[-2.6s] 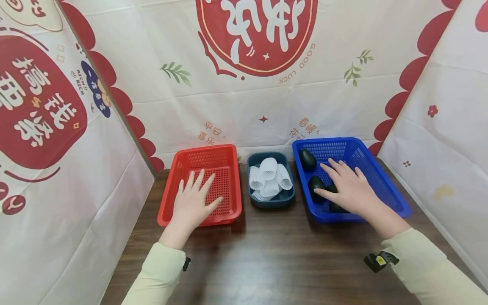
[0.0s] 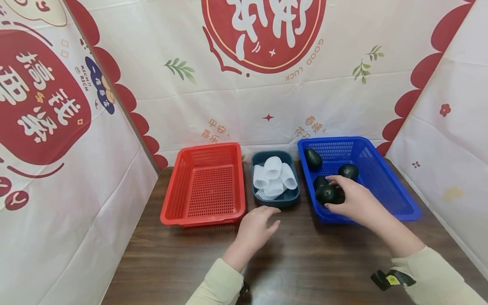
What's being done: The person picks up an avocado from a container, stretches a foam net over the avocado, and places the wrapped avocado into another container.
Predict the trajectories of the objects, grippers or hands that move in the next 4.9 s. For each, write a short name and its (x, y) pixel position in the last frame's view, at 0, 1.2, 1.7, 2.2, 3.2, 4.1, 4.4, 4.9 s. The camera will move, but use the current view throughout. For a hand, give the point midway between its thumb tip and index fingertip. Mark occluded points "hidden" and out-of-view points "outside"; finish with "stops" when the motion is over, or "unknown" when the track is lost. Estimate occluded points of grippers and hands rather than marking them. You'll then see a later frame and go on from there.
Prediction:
dark green avocado: (330, 194) (284, 221) (280, 220) (280, 219) (279, 219) (279, 221) (279, 223) (280, 228)
left hand: (288, 216) (280, 221) (274, 219) (274, 218) (274, 218) (272, 221) (270, 222) (274, 225)
right hand: (334, 192) (303, 221) (299, 221) stops

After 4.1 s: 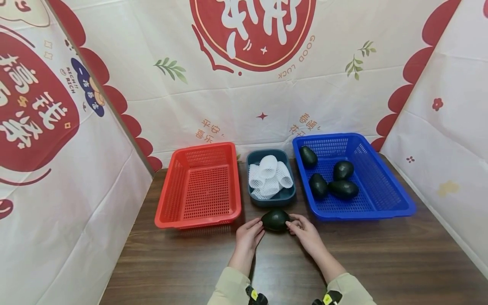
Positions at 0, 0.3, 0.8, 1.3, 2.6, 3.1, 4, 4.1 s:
left hand: (268, 220) (267, 221) (270, 224) (273, 223) (273, 209) stops

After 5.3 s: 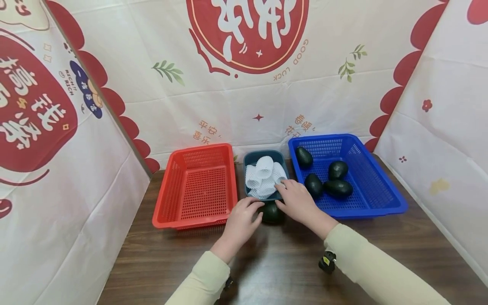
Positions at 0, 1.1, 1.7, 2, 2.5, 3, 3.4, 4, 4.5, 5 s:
white foam net sleeve: (264, 167) (265, 167) (270, 172) (272, 175) (269, 187) (265, 198) (261, 204) (252, 204) (252, 209) (249, 209)
left hand: (271, 208) (267, 200) (265, 197) (265, 194) (269, 194) (271, 198) (267, 201) (259, 200) (256, 204) (255, 207)
right hand: (284, 194) (280, 177) (287, 169) (291, 170) (292, 179) (284, 189) (286, 189) (284, 206) (282, 215) (280, 216)

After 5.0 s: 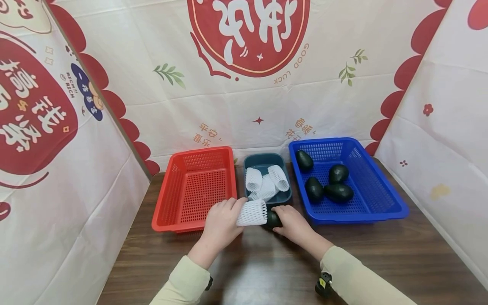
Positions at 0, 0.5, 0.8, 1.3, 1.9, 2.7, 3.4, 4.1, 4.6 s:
dark green avocado: (272, 219) (276, 217) (278, 214) (281, 208) (275, 207) (266, 208) (261, 210) (257, 209) (254, 210)
left hand: (255, 210) (252, 210) (249, 210) (247, 208) (254, 208) (263, 208) (264, 208) (267, 203) (270, 203)
right hand: (280, 220) (282, 217) (286, 214) (294, 205) (285, 205) (274, 207) (279, 207) (273, 209) (271, 209)

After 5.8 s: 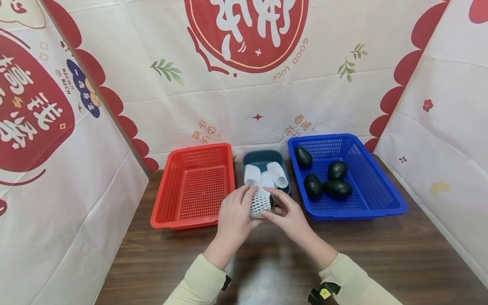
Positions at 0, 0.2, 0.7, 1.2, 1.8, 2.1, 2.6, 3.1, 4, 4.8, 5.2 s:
dark green avocado: (258, 202) (259, 199) (262, 190) (258, 187) (256, 190) (255, 192) (252, 194) (251, 196) (256, 195) (253, 194) (242, 198)
white foam net sleeve: (255, 202) (256, 199) (258, 190) (255, 187) (253, 189) (253, 191) (252, 193) (250, 195) (256, 195) (253, 194) (241, 198)
left hand: (269, 202) (263, 200) (258, 200) (262, 195) (256, 192) (257, 194) (254, 193) (249, 194) (255, 192) (252, 189) (238, 188)
right hand: (271, 200) (275, 197) (282, 193) (280, 195) (277, 197) (274, 198) (271, 202) (273, 198) (273, 195) (271, 198) (259, 197)

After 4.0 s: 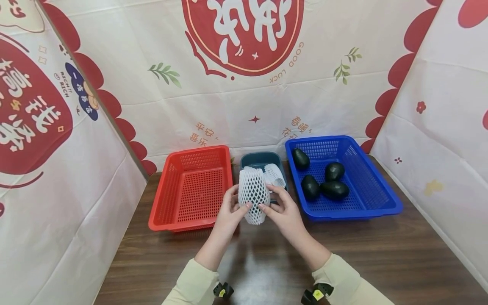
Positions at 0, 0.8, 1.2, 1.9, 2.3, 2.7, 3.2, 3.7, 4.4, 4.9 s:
dark green avocado: (254, 196) (251, 195) (240, 199) (210, 192) (210, 193) (218, 199) (217, 201) stops
white foam net sleeve: (253, 196) (251, 195) (239, 199) (210, 192) (210, 193) (218, 198) (217, 201) stops
left hand: (253, 193) (249, 190) (236, 189) (220, 186) (220, 189) (228, 197) (226, 200) (227, 200) (223, 193) (237, 187)
right hand: (270, 195) (268, 199) (257, 197) (235, 218) (235, 218) (236, 217) (236, 217) (236, 217) (239, 219) (271, 199)

